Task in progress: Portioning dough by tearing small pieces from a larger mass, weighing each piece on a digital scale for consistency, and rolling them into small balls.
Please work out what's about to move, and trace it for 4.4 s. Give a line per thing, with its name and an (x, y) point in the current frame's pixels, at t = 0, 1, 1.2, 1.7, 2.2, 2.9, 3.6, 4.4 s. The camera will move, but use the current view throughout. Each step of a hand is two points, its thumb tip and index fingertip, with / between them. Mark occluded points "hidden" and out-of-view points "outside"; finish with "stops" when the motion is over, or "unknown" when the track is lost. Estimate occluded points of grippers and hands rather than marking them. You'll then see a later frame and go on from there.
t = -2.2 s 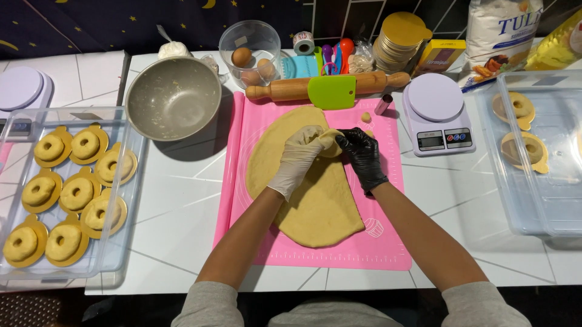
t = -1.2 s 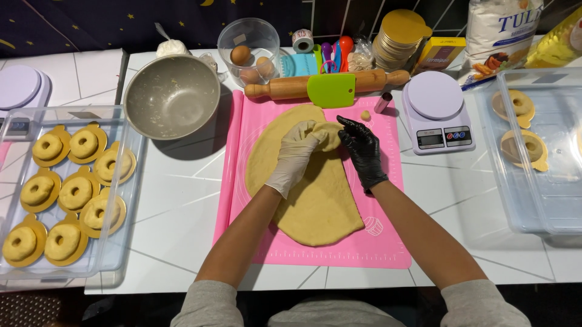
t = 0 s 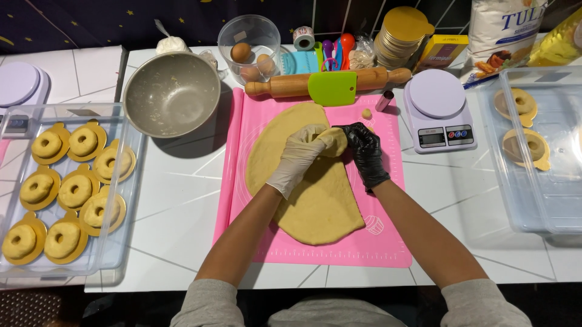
right hand: (346, 129)/(345, 132) (343, 130)/(346, 124) (342, 129)/(345, 120) (341, 129)/(344, 124) (347, 126)/(345, 125) (340, 130)/(342, 134) (337, 130)/(341, 125) (335, 136)/(339, 133)

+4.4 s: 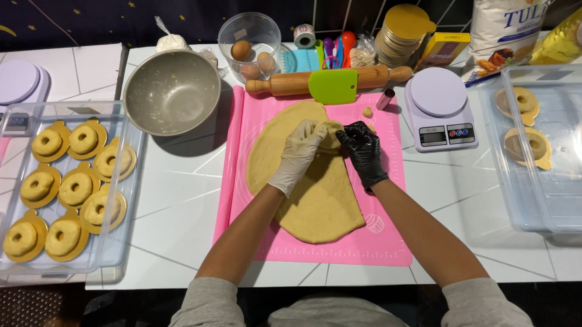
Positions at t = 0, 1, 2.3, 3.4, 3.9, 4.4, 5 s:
small piece of dough: (330, 137) (331, 138) (330, 140) (327, 161) (342, 149) (331, 151) (330, 148)
left hand: (326, 127)/(325, 129) (324, 122)/(323, 127) (334, 127)/(329, 125) (302, 130)/(329, 113) (313, 79)/(327, 70) (337, 130)/(328, 103) (304, 99)/(317, 84)
right hand: (335, 135)/(339, 132) (345, 127)/(345, 135) (332, 134)/(332, 118) (345, 132)/(343, 115) (342, 127)/(350, 104) (340, 120)/(340, 102) (334, 120)/(335, 102)

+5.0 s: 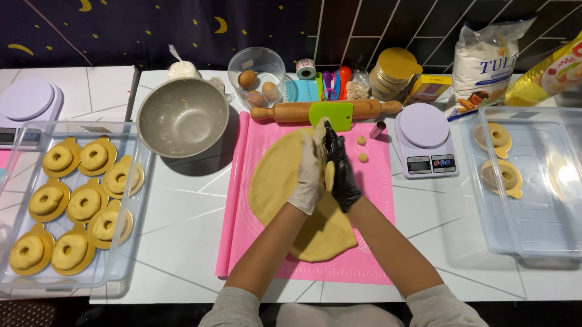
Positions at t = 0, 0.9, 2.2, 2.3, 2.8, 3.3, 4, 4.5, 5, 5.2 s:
small piece of dough: (329, 175) (330, 180) (340, 170) (333, 180) (327, 175) (319, 177) (322, 174) (324, 171) (318, 170) (312, 170)
left hand: (307, 133)/(319, 118) (308, 129)/(318, 124) (309, 125)/(318, 119) (323, 137)/(315, 124) (310, 134)/(332, 129) (300, 134)/(339, 131) (316, 132)/(325, 123) (304, 131)/(323, 118) (289, 126)/(320, 119) (293, 128)/(325, 121)
right hand: (332, 150)/(334, 134) (373, 178)/(375, 161) (349, 143)/(345, 126) (346, 142)/(342, 125) (337, 141)/(337, 125) (348, 138)/(338, 124) (338, 144)/(335, 127) (343, 142)/(341, 126) (330, 149)/(331, 131) (312, 153)/(312, 143)

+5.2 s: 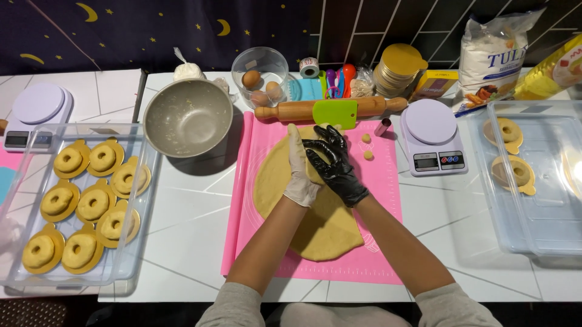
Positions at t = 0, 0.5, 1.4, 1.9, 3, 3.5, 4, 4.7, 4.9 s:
small piece of dough: (316, 168) (324, 158) (329, 157) (328, 153) (333, 158) stops
left hand: (296, 126)/(328, 119) (299, 132)/(326, 132) (321, 148)/(321, 150) (321, 145)/(318, 142) (336, 149)/(332, 146) (328, 148)/(324, 146) (328, 148)/(323, 146) (334, 149)/(328, 146) (327, 146)/(323, 145)
right hand: (316, 151)/(315, 140) (332, 149)/(336, 137) (337, 145)/(336, 134) (333, 150)/(337, 137) (340, 146)/(338, 143) (336, 147)/(337, 140) (333, 151)/(336, 138) (330, 150)/(334, 139) (340, 144)/(342, 135)

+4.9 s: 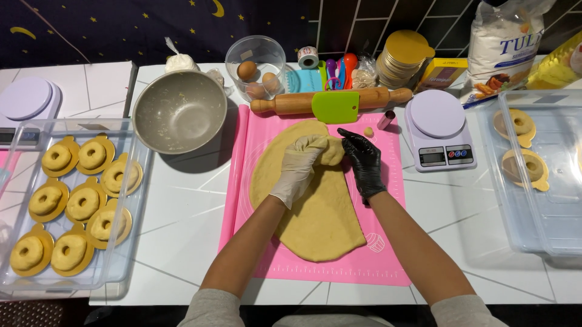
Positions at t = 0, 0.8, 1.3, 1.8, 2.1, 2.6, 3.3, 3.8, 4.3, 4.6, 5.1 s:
right hand: (340, 139)/(342, 129) (334, 144)/(337, 134) (341, 141)/(341, 136) (332, 144)/(335, 135) (336, 143)/(336, 138) (328, 146)/(332, 139) (338, 142)/(339, 135) (337, 142)/(340, 129) (335, 143)/(340, 133) (334, 146)/(339, 136) (337, 145)/(342, 138)

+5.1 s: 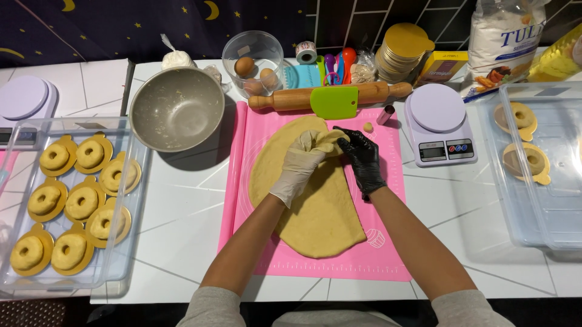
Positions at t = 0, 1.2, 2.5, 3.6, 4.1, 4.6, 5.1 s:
left hand: (332, 147)/(325, 136) (334, 142)/(331, 137) (327, 139)/(325, 138) (329, 142)/(322, 138) (330, 138)/(326, 135) (343, 141)/(335, 138) (335, 142)/(328, 136)

